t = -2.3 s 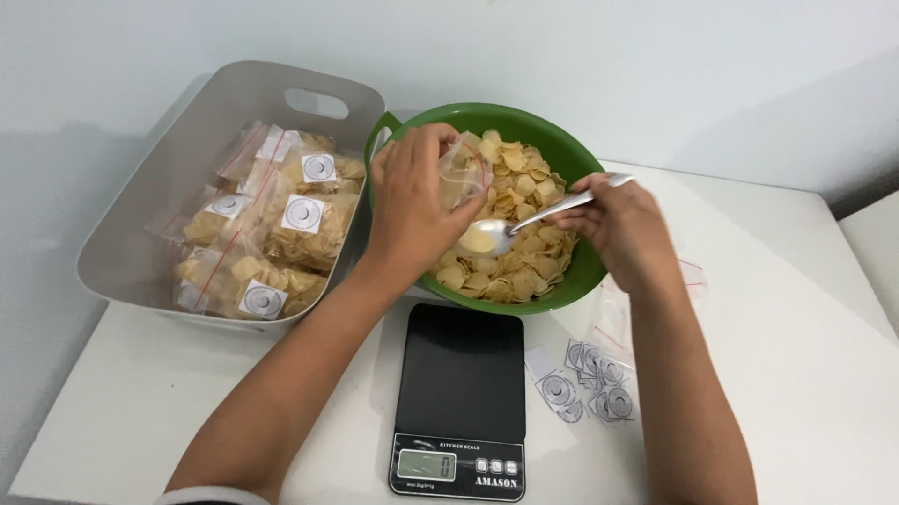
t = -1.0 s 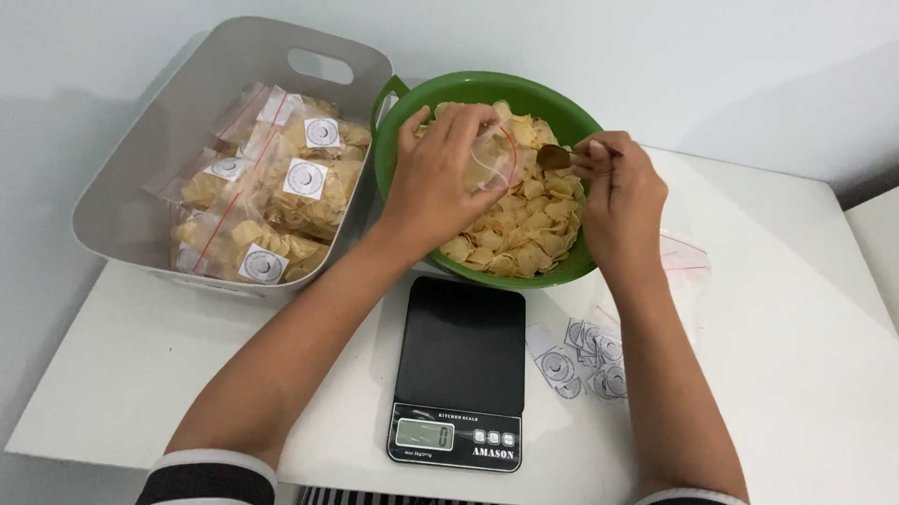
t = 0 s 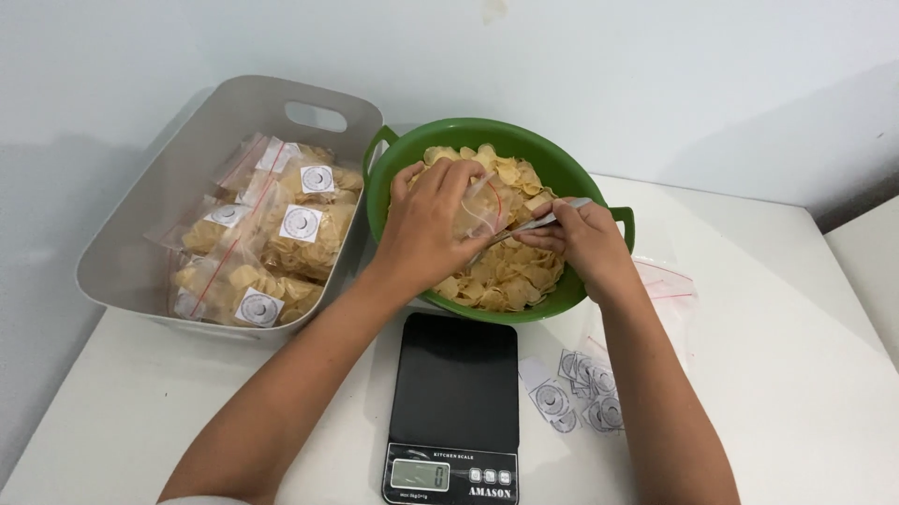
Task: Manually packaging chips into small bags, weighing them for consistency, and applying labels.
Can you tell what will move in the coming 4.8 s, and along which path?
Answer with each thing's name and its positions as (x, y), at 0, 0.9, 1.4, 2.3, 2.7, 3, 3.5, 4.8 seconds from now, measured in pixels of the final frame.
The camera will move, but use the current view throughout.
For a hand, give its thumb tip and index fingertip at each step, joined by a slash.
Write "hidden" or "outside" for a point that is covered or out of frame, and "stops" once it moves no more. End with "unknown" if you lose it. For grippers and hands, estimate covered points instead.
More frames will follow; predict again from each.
metal spoon: (523, 227) (624, 199) (602, 183) (540, 228) (533, 222) (532, 221) (531, 224) (630, 192)
small clear zip bag of chips, unlabeled: (479, 209) (474, 202) (465, 201) (470, 200) (471, 201) (468, 199) (463, 193) (475, 209)
left hand: (489, 231)/(481, 178) (484, 221)/(472, 163) (483, 219)/(460, 176) (494, 215)/(460, 174) (490, 220)/(459, 174) (485, 215)/(457, 172) (484, 209)/(453, 163) (481, 225)/(470, 176)
right hand: (557, 200)/(530, 215) (709, 168)/(677, 182) (680, 184)/(643, 180) (582, 200)/(552, 213) (584, 196)/(556, 203) (580, 194)/(553, 203) (578, 191)/(551, 202) (716, 172)/(686, 185)

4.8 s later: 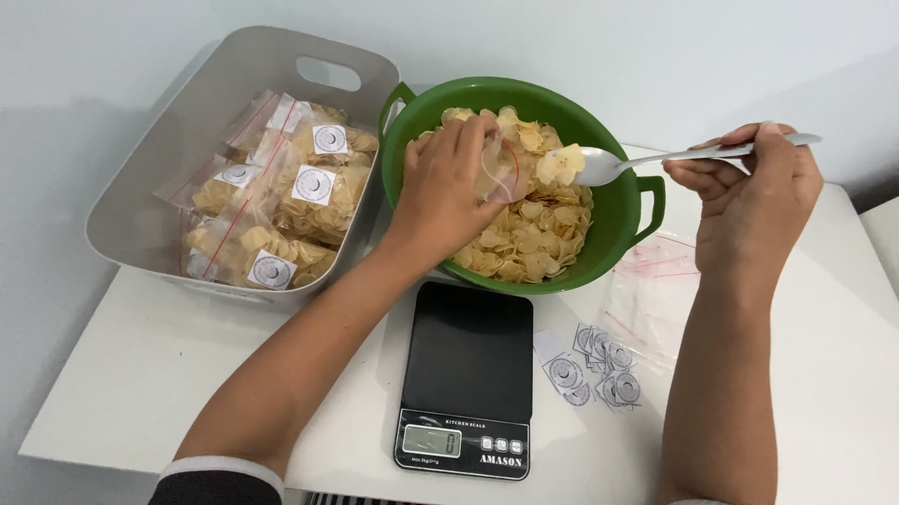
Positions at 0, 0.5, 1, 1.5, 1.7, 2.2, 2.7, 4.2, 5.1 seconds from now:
metal spoon: (667, 156) (624, 153) (650, 137) (558, 185) (567, 189) (548, 206) (574, 188) (548, 200) (611, 184)
small clear zip bag of chips, unlabeled: (499, 171) (496, 170) (485, 151) (485, 143) (487, 143) (486, 143) (483, 138) (487, 146) (493, 153)
left hand: (503, 189)/(495, 135) (519, 181)/(496, 135) (515, 164)/(482, 116) (508, 159)/(481, 104) (505, 160)/(483, 106) (509, 154)/(481, 106) (504, 146)/(478, 100) (504, 151)/(482, 114) (502, 165)/(486, 121)
right hand: (767, 134)/(732, 148) (722, 136)/(687, 151) (756, 144)/(722, 142) (595, 153)/(572, 170) (612, 149)/(588, 171) (591, 159)/(572, 180) (639, 144)/(616, 163) (594, 154)/(572, 173) (685, 136)/(659, 156)

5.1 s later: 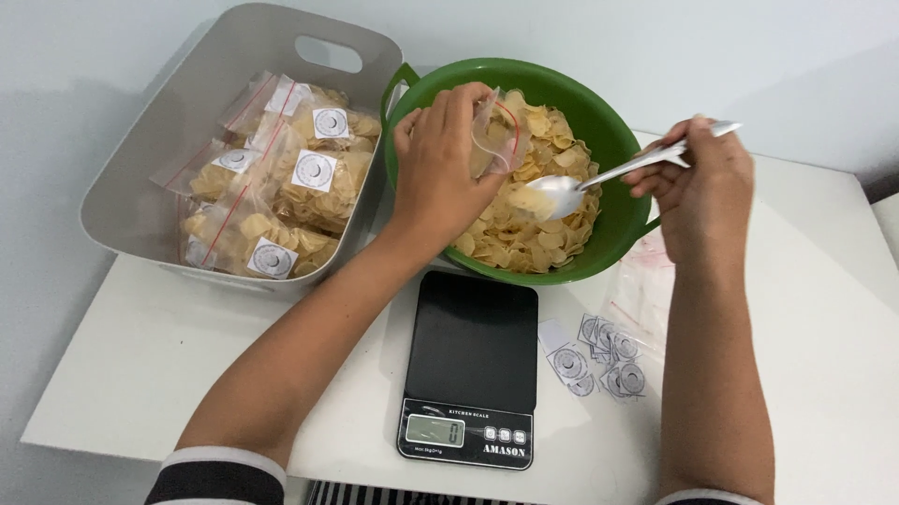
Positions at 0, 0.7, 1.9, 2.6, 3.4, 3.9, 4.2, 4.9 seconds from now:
metal spoon: (618, 171) (620, 145) (606, 145) (568, 186) (639, 160) (658, 139) (645, 134) (641, 133)
small clear zip bag of chips, unlabeled: (496, 137) (510, 166) (497, 137) (497, 138) (493, 135) (513, 160) (510, 154) (507, 152)
left hand: (505, 150)/(489, 104) (531, 194)/(520, 133) (513, 143)/(493, 103) (512, 148)/(492, 104) (513, 148)/(485, 93) (535, 177)/(520, 114) (526, 184)/(514, 108) (533, 157)/(510, 109)
right hand: (697, 121)/(669, 142) (716, 117)/(677, 132) (670, 123)/(640, 133) (619, 139)/(597, 159) (718, 122)/(695, 135) (757, 118)/(734, 132) (751, 120)/(730, 135) (745, 121)/(727, 133)

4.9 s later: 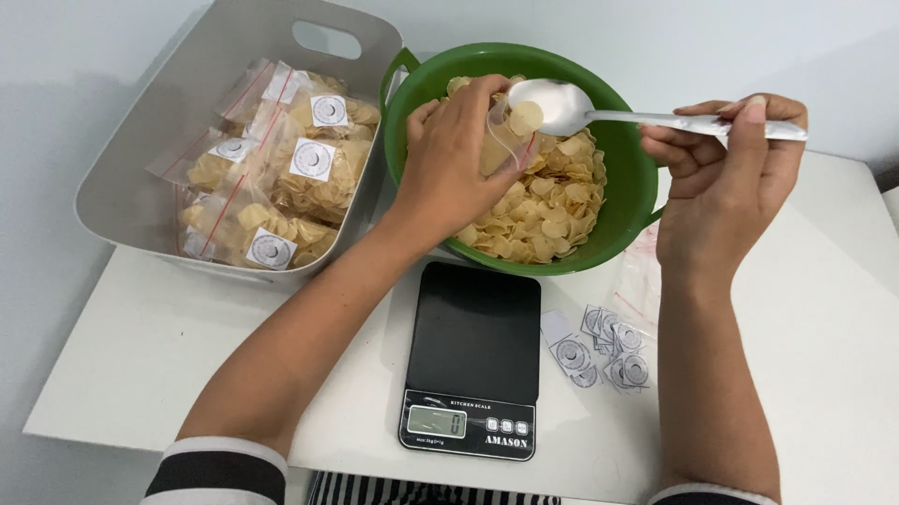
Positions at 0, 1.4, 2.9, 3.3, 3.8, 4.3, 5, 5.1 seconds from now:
metal spoon: (646, 119) (546, 184) (633, 117) (690, 165) (619, 353) (612, 381) (617, 368) (617, 368)
small clear zip bag of chips, unlabeled: (507, 140) (472, 101) (495, 143) (486, 113) (469, 326) (452, 345) (444, 345) (444, 345)
left hand: (534, 145)/(510, 95) (497, 110)/(466, 54) (522, 155)/(503, 94) (534, 125)/(483, 53) (496, 305)/(491, 293) (455, 352)/(412, 296) (374, 386)/(368, 336) (373, 385)/(369, 336)
right hand: (755, 105)/(736, 118) (594, 140)/(578, 155) (746, 104)/(716, 112) (797, 189)/(782, 187) (719, 384)/(695, 371) (690, 419)/(673, 415) (685, 412)/(669, 405) (685, 413)/(670, 404)

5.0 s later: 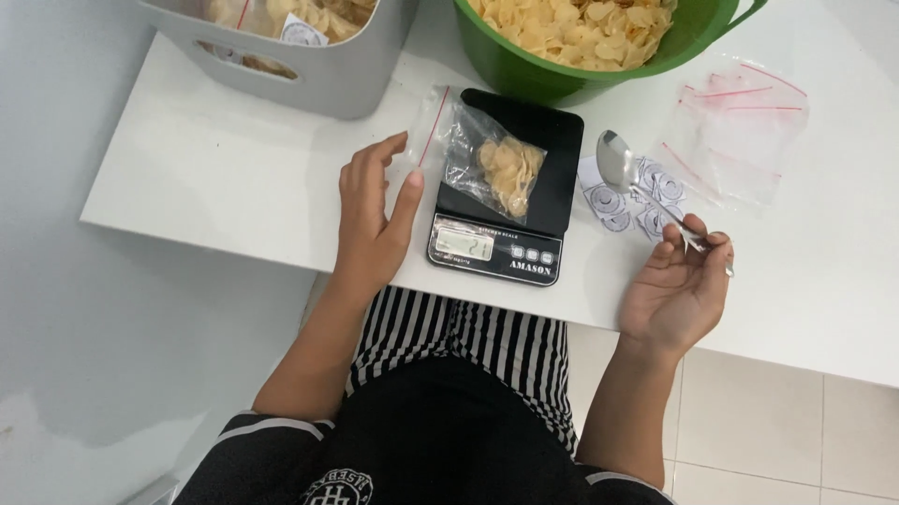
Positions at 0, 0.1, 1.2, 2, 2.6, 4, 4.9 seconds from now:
metal spoon: (660, 206) (660, 207) (658, 214) (657, 214) (667, 210) outside outside
small clear zip bag of chips, unlabeled: (486, 159) (486, 159) (486, 159) (483, 151) (450, 80) outside outside
left hand: (415, 178)/(409, 140) (415, 178)/(410, 140) (412, 176)/(411, 144) (451, 176)/(444, 168) (411, 117)/(408, 119) outside outside
right hand: (726, 247)/(711, 240) (726, 248)/(711, 239) (728, 255)/(710, 243) (727, 253)/(708, 243) (747, 255)/(726, 243) outside outside

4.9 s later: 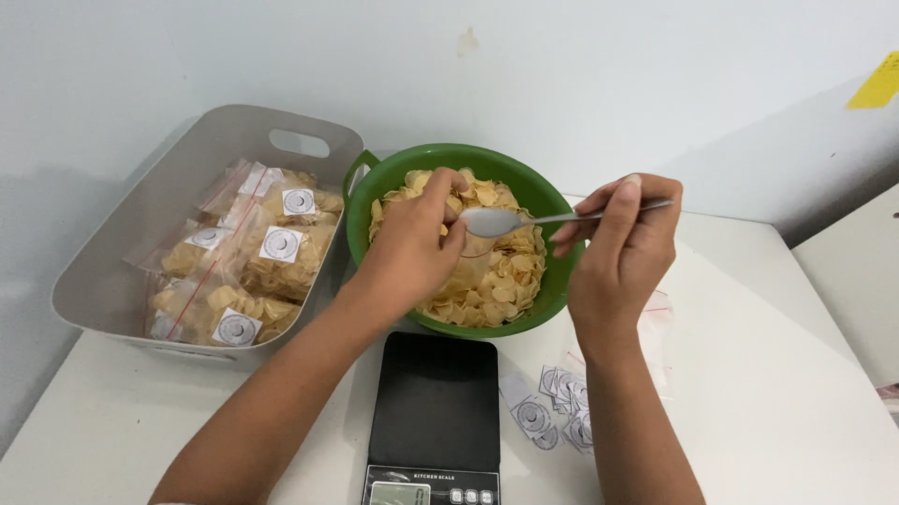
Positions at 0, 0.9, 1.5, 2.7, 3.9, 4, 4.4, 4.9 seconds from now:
metal spoon: (559, 217) (532, 212) (602, 194) (497, 251) (566, 225) (598, 213) (563, 208) (567, 210)
small clear zip bag of chips, unlabeled: (466, 258) (479, 256) (448, 214) (454, 227) (451, 214) (453, 214) (472, 236) (451, 211)
left hand: (457, 225)/(465, 190) (504, 301)/(493, 199) (476, 230)/(453, 204) (461, 250)/(456, 162) (470, 231)/(447, 189) (469, 238)/(451, 191) (495, 264)/(478, 205) (468, 226)/(452, 191)
right hand: (639, 185)/(613, 189) (587, 184)/(565, 182) (693, 179)/(663, 181) (531, 207)/(513, 229) (632, 183)/(619, 179) (662, 177)/(649, 179) (641, 172)/(627, 174) (624, 182)/(602, 185)

